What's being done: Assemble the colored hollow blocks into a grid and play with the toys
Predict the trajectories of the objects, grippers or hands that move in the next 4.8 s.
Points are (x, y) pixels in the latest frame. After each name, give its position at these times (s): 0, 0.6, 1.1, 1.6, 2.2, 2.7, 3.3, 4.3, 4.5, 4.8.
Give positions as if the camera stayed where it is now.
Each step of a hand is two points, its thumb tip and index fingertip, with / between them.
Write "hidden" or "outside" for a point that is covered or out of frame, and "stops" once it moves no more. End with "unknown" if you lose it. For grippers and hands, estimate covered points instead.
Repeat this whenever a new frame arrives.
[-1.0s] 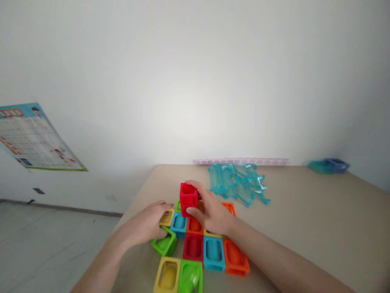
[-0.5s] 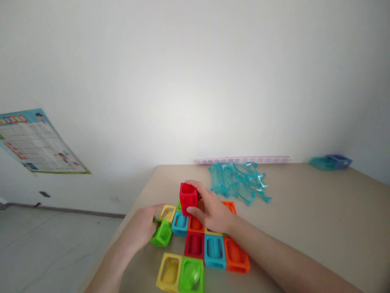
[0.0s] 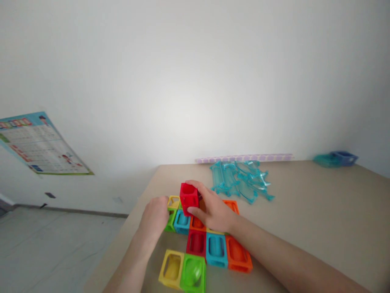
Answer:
red two-block piece: (190, 199) (189, 200) (188, 202) (188, 202) (188, 202) (189, 201) (188, 201) (194, 193) (197, 189) (196, 188)
red hollow block: (197, 243) (197, 243) (197, 243) (197, 243) (197, 243) (198, 254) (196, 250) (178, 172) (176, 174) (172, 178)
green hollow block: (168, 224) (172, 216) (170, 221) (169, 216) stops
green hollow block: (193, 273) (193, 273) (193, 273) (179, 252) (169, 237) (180, 237) (178, 239) stops
yellow hollow block: (172, 269) (172, 269) (172, 269) (161, 247) (154, 233) (160, 235) stops
right hand: (189, 209)/(187, 184) (189, 212)/(186, 186) (190, 214)/(185, 187) (190, 214)/(185, 188) (188, 213)/(185, 188) (189, 212)/(186, 187) (190, 213)/(185, 188) (193, 196)/(191, 181) (195, 192)/(200, 178) (197, 190)/(200, 182)

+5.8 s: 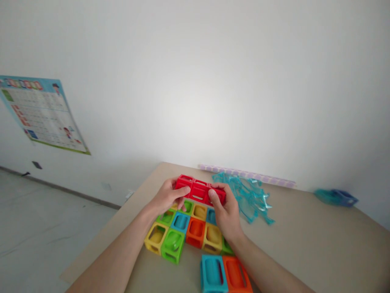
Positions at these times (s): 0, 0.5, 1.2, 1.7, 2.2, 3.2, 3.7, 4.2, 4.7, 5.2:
red two-block piece: (208, 194) (203, 193) (204, 193) (259, 202) (280, 209) (329, 227) stops
red hollow block: (184, 185) (180, 182) (179, 184) (230, 182) (250, 192) (295, 215) stops
blue hollow block: (211, 216) (211, 216) (211, 216) (211, 216) (211, 216) (211, 216) (211, 216) (215, 219) (216, 208) (202, 206)
blue hollow block: (214, 273) (214, 273) (214, 273) (214, 273) (214, 273) (199, 253) (200, 260) stops
orange hollow block: (237, 276) (237, 276) (237, 276) (237, 276) (237, 276) (215, 260) (222, 269) stops
orange hollow block: (234, 222) (234, 222) (234, 222) (234, 222) (234, 222) (234, 222) (233, 223) (235, 223) (238, 224) (241, 225)
left hand: (190, 189)/(193, 182) (187, 184)/(189, 174) (187, 202)/(187, 178) (190, 195)/(192, 176) (190, 194)/(195, 187) (200, 212)/(206, 208) (193, 196)/(197, 194) (199, 208)/(198, 213) (198, 207)/(201, 209) (199, 216)/(202, 200)
right hand: (212, 190)/(212, 187) (199, 202)/(207, 189) (198, 204)/(209, 190) (252, 211)/(266, 196) unknown

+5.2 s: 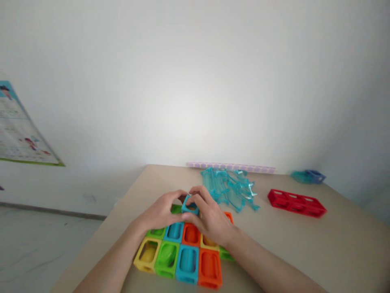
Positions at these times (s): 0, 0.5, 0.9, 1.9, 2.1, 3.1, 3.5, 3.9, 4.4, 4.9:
blue hollow block: (190, 205) (176, 187) (180, 191) (179, 189) (179, 190) (178, 194) (177, 194) (174, 199) (173, 195) (168, 190)
blue hollow block: (174, 232) (174, 232) (174, 232) (170, 236) (170, 236) (193, 187) (192, 191) (187, 193) (185, 188) (181, 181)
orange hollow block: (210, 268) (210, 268) (210, 268) (210, 268) (210, 268) (210, 268) (210, 268) (210, 268) (210, 268) (198, 275)
green hollow block: (177, 209) (177, 209) (191, 211) hidden hidden (192, 211) stops
left hand: (189, 215)/(191, 198) (178, 186)/(173, 187) (181, 190)/(176, 190) (181, 189)/(175, 189) (181, 189)/(176, 188) (182, 196)/(186, 179) (178, 193)/(185, 183) (185, 204)/(185, 189) (183, 200)/(181, 187) (179, 191)/(176, 181)
right hand: (187, 211)/(188, 204) (181, 218)/(186, 217) (186, 212)/(192, 219) (175, 245)/(177, 228) (176, 243)/(177, 229) (197, 198)/(199, 197) (194, 197)/(199, 199) (189, 200)/(195, 189) outside/(186, 234) (190, 291)/(185, 237)

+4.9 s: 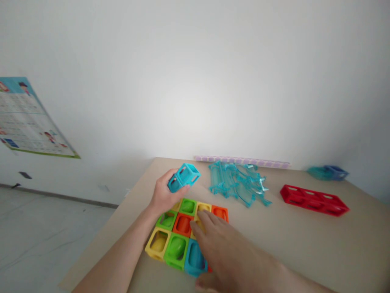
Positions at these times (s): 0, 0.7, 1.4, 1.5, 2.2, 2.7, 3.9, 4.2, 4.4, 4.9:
blue hollow block: (176, 182) (188, 205) (183, 198) (178, 196) (189, 197) (189, 197) (196, 190) stops
blue hollow block: (189, 174) (199, 189) (193, 182) (187, 175) (197, 182) (196, 181) (197, 173) (197, 171) (197, 170) (199, 173)
blue hollow block: (195, 257) (191, 266) (196, 259) (194, 256) (194, 253) (191, 248) (197, 238) (195, 240) (194, 242) (211, 208)
orange hollow block: (210, 268) hidden hidden hidden hidden hidden hidden (212, 240) stops
left hand: (187, 184)/(184, 174) (195, 195)/(198, 191) (186, 187)/(194, 186) (178, 180)/(193, 184) (192, 182)/(200, 191) (190, 181)/(198, 191) unknown
right hand: (199, 280)/(193, 229) (203, 250)/(197, 255) (202, 241)/(193, 235) (204, 238)/(191, 227) (208, 239)/(194, 231) (200, 233)/(192, 238) (201, 224)/(196, 223) (196, 223)/(198, 229) (196, 225)/(199, 235) (212, 203)/(218, 204)

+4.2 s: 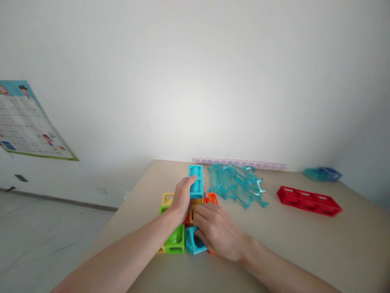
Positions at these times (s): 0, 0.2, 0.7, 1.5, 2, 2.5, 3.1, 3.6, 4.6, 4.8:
red hollow block: (288, 195) (288, 195) (288, 195) (288, 195) (288, 195) (288, 195) (288, 195) (290, 198) (296, 208) (295, 207)
blue hollow block: (197, 190) (196, 189) (195, 192) (180, 193) (179, 196) (181, 194) (303, 236) (312, 244) (319, 242) (321, 244)
blue hollow block: (196, 173) (196, 171) (198, 175) (196, 192) (196, 198) (198, 198) (329, 242) (338, 254) (349, 257) (351, 257)
blue hollow block: (195, 241) (194, 242) (210, 209) (213, 191) (215, 201) (216, 200) (361, 252) hidden hidden hidden
left hand: (196, 176)/(198, 184) (196, 175)/(200, 184) (199, 177)/(199, 181) (187, 200)/(193, 182) (188, 206)/(193, 189) (189, 209)/(192, 184) (174, 182)/(178, 172) (172, 185)/(177, 178) (174, 188)/(178, 183) (175, 188)/(180, 183)
right hand: (195, 224)/(198, 230) (196, 226)/(198, 235) (211, 204)/(216, 205) (216, 186)/(213, 190) (203, 210)/(209, 193) (207, 210)/(202, 194) (347, 254)/(332, 236) (303, 204)/(294, 196) (313, 207)/(307, 195) (313, 208)/(304, 196)

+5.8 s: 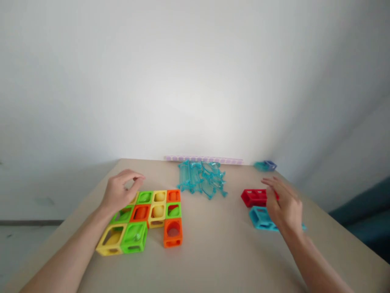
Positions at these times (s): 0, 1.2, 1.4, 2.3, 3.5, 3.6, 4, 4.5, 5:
orange hollow block: (173, 233) (156, 231) (155, 231) (166, 196) (161, 196) (161, 197) (160, 194) (154, 196) (152, 186)
orange hollow block: (174, 196) (174, 196) (174, 196) (174, 196) (181, 187) (176, 191) (176, 189) (170, 193) (162, 180)
left hand: (141, 181)/(143, 180) (148, 185)/(150, 190) (148, 185)/(150, 190) (162, 206)/(161, 191) (157, 204)/(156, 191) (159, 203)/(162, 188) (155, 201)/(162, 185) (161, 209)/(166, 186) (160, 189)/(158, 181)
right hand: (266, 186)/(257, 179) (166, 243)/(156, 223) (164, 237)/(155, 236) (166, 209)/(172, 183) (185, 192)/(190, 193) (180, 196)/(185, 196) (179, 198)/(185, 181) (177, 203)/(173, 192) (162, 225)/(167, 196)

